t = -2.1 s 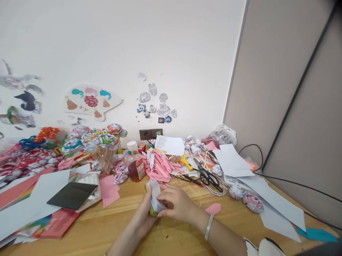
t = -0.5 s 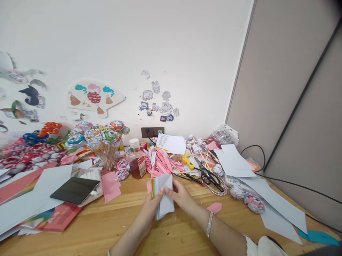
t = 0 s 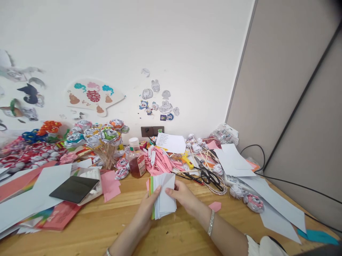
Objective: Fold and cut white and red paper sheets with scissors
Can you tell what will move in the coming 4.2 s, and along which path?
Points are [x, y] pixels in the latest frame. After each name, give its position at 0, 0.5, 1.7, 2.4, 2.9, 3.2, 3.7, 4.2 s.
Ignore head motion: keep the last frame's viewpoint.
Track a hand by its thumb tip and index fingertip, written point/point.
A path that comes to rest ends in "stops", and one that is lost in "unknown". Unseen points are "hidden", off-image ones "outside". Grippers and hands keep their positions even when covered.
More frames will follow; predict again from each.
stack of folded white and colored paper: [164, 195] [163, 193] [170, 190] [168, 191] [169, 195] [167, 198] [161, 189] [166, 193]
left hand: [164, 186]/[165, 185] [164, 187]/[163, 181] [177, 203]/[164, 177] [165, 190]/[166, 187] [161, 178]/[162, 178] [161, 177]/[162, 179] [154, 175]/[152, 173] [157, 178]/[156, 176]
right hand: [166, 190]/[163, 183] [168, 185]/[165, 179] [163, 202]/[165, 180] [176, 179]/[175, 180] [176, 179]/[173, 182] [173, 182]/[170, 185] [164, 197]/[163, 189] [167, 196]/[165, 189]

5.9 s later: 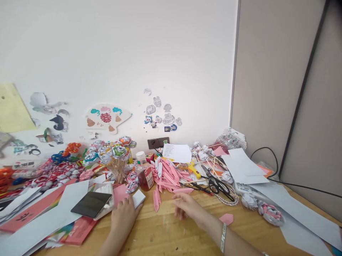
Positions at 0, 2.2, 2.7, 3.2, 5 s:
yellow glue gun: [193, 170] [193, 170] [193, 170] [193, 170] [215, 144]
pile of folded pink paper strips: [168, 175] [168, 175] [168, 175] [166, 174] [166, 168]

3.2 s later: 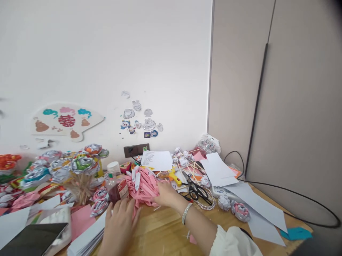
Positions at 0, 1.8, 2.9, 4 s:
yellow glue gun: [174, 177] [194, 150] [176, 168] [179, 173]
pile of folded pink paper strips: [144, 186] [144, 179] [144, 179] [139, 184]
left hand: [136, 208]/[134, 201] [149, 220]/[156, 205] [155, 214]/[153, 200] [155, 219]/[154, 199]
right hand: [150, 202]/[154, 187] [194, 150]/[193, 147] [181, 170]/[176, 165] [157, 180]/[151, 182]

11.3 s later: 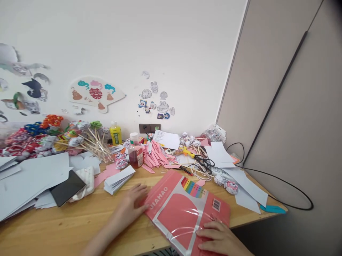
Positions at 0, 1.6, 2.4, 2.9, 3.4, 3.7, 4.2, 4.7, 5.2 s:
red pack of colored paper: [186, 212] [183, 210] [185, 209] [184, 209] [180, 209] [178, 211] stops
right hand: outside/[204, 250] [200, 190]/[191, 189] [201, 190]/[191, 189] [201, 191]/[191, 189] [201, 192]/[191, 190] [203, 192]/[195, 192] stops

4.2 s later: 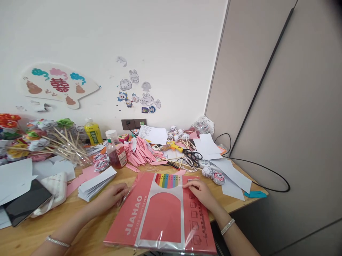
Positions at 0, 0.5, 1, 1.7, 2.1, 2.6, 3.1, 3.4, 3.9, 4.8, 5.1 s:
red pack of colored paper: [163, 211] [163, 213] [164, 213] [161, 210] [165, 214] [168, 220] [159, 221] [160, 223] stops
left hand: [132, 187]/[125, 198] [136, 185]/[138, 187] [138, 179]/[136, 184] [131, 175]/[125, 180] [144, 174]/[140, 181] [153, 182]/[149, 191] [119, 194]/[109, 204] [112, 200]/[110, 207] [133, 232]/[135, 215] [109, 211]/[115, 205] [116, 215]/[120, 205]
right hand: [191, 186]/[183, 187] [190, 186]/[184, 188] [190, 186]/[183, 188] [189, 187]/[183, 188] [184, 188]/[180, 189] [184, 188]/[180, 190] [183, 189]/[178, 190] [183, 189]/[179, 191] [184, 189]/[178, 191] [190, 184]/[185, 185] [190, 184]/[186, 186]

